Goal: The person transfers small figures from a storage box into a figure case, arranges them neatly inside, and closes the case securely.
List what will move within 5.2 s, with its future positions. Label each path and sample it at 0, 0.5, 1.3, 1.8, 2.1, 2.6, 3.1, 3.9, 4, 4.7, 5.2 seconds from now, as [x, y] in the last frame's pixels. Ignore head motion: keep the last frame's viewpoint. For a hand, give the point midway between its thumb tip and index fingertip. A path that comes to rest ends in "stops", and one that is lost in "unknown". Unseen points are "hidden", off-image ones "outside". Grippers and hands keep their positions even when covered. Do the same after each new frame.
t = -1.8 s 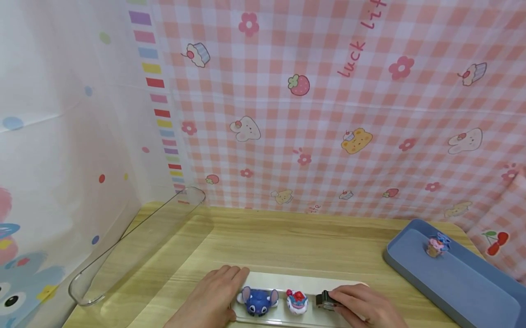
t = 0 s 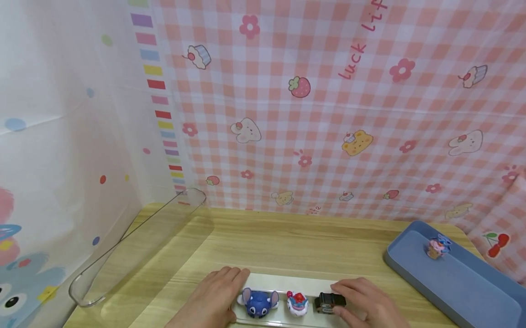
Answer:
right hand: [325, 293] [351, 273] [401, 236] [415, 224] [422, 225] [424, 238] [423, 240] [426, 238] [426, 237] [424, 236] [425, 243]

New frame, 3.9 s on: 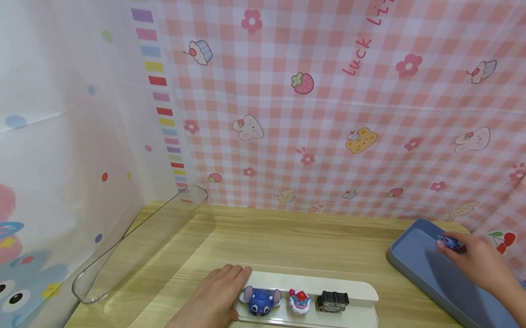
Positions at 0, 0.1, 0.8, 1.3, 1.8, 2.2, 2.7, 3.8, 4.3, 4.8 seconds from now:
blue and pink Stitch ice cream figure: [450, 243] [451, 242] [448, 240] [445, 247] [438, 259] [427, 266] [416, 274] [390, 295] [379, 303] [370, 306]
right hand: [430, 237] [430, 236] [428, 235] [429, 243] [423, 253] [415, 263] [404, 271] [379, 291] [367, 297] [361, 300]

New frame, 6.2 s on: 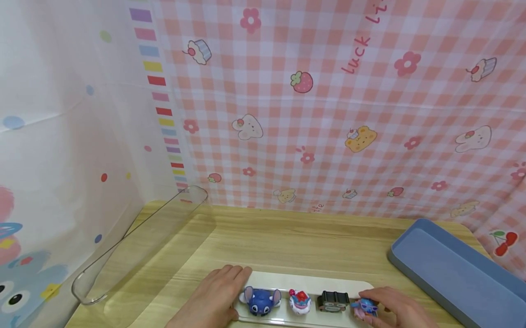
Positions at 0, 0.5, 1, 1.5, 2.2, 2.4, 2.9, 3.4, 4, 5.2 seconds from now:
right hand: [356, 299] [356, 299] [372, 291] [378, 291] [370, 309] stops

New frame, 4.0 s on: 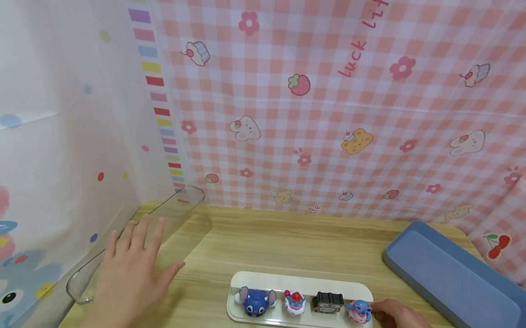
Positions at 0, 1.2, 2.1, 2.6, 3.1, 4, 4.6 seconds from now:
clear plastic case cover: [146, 244] [144, 248] [152, 245] [157, 235] [171, 230] [204, 227] [232, 227]
left hand: [177, 237] [145, 248] [146, 247] [149, 241] [156, 236] [177, 233] [201, 233]

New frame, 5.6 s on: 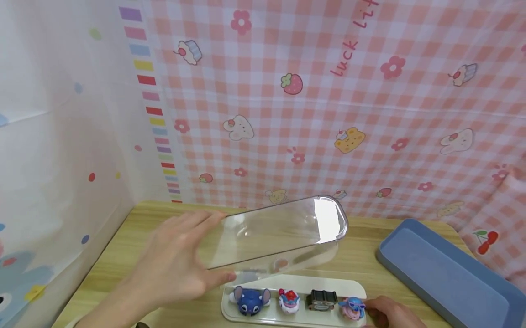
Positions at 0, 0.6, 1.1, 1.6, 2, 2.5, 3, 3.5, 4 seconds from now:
clear plastic case cover: [268, 241] [289, 251] [302, 260] [310, 271] [312, 276] [313, 279] stops
left hand: [233, 240] [250, 247] [260, 254] [269, 262] [272, 266] [275, 269] [278, 270] stops

